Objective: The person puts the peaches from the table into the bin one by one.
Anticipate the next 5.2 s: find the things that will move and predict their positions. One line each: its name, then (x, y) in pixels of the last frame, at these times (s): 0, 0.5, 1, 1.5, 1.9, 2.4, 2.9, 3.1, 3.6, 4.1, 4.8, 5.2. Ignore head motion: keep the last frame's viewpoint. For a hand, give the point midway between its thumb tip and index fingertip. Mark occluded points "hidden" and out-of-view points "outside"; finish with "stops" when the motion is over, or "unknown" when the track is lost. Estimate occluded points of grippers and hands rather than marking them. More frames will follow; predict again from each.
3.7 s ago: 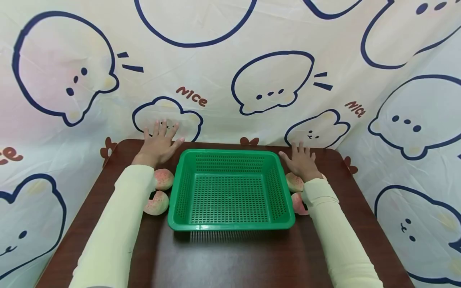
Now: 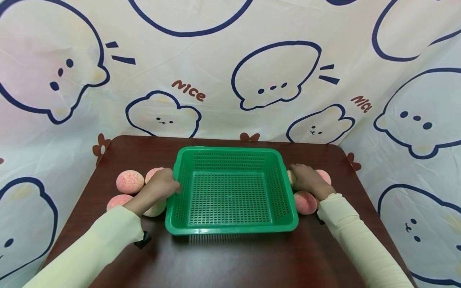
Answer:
pink and cream peach: (293, 177) (294, 166) (290, 151) (272, 150) (258, 148) (243, 149) (228, 152) (223, 154) (213, 159) (204, 163) (199, 170) (197, 174)
right hand: (284, 179) (286, 168) (282, 153) (264, 153) (249, 153) (234, 153) (219, 157) (214, 157) (206, 164) (196, 167) (191, 174) (189, 176)

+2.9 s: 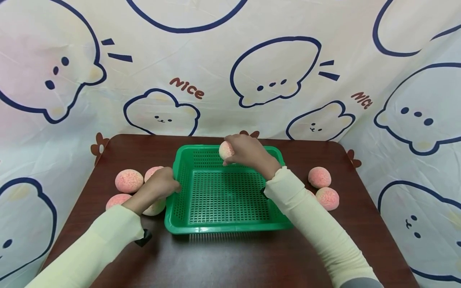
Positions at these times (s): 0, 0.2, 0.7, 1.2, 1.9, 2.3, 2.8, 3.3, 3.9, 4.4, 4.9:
pink and cream peach: (228, 150) (222, 153) (212, 158) (203, 162) (198, 169) (196, 172) (195, 174) (195, 174) (195, 174) (196, 173) (199, 172)
right hand: (219, 155) (213, 156) (205, 163) (196, 165) (191, 172) (189, 175) (188, 178) (188, 178) (187, 178) (188, 175) (189, 165)

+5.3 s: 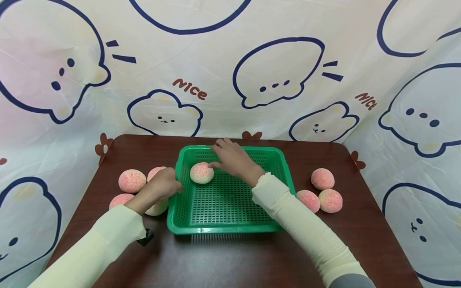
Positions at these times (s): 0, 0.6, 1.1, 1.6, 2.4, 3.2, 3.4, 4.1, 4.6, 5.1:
pink peach: (308, 201) (308, 201) (308, 201) (308, 201) (308, 201) (303, 201) (304, 201) (303, 202) (303, 201) (305, 186)
right hand: (206, 159) (240, 152) (260, 153) (275, 159) (295, 182) (290, 202) (290, 202) (288, 204) (289, 203) (294, 189)

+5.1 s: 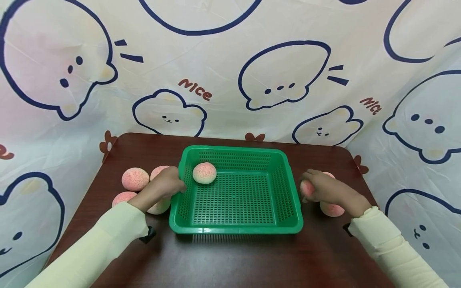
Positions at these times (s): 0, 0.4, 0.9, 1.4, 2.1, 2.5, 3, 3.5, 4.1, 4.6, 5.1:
pink peach: (308, 189) (303, 171) (286, 161) (267, 161) (247, 164) (236, 167) (226, 172) (224, 174) stops
right hand: (296, 192) (293, 177) (274, 163) (255, 164) (235, 167) (225, 172) (216, 176) (214, 179) (213, 181) (213, 180) (215, 178)

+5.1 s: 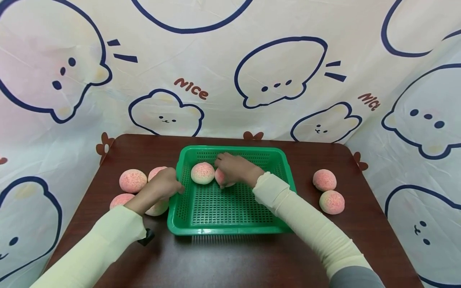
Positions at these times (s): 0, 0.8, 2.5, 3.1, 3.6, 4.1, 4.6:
pink and cream peach: (324, 180) (324, 180) (322, 179) (321, 178) (316, 162) (297, 149) (277, 152)
right hand: (214, 178) (269, 150) (319, 186) (317, 183) (310, 167) (291, 153) (270, 154)

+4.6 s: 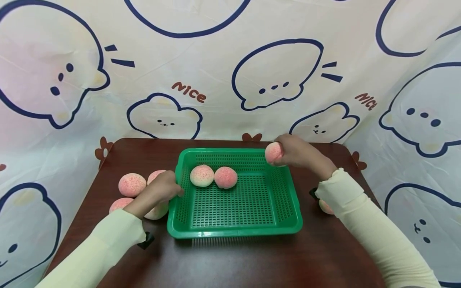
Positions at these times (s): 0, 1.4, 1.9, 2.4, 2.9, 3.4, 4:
pink and cream peach: (275, 154) (250, 170) (246, 174) stops
right hand: (269, 156) (243, 171) (240, 175) stops

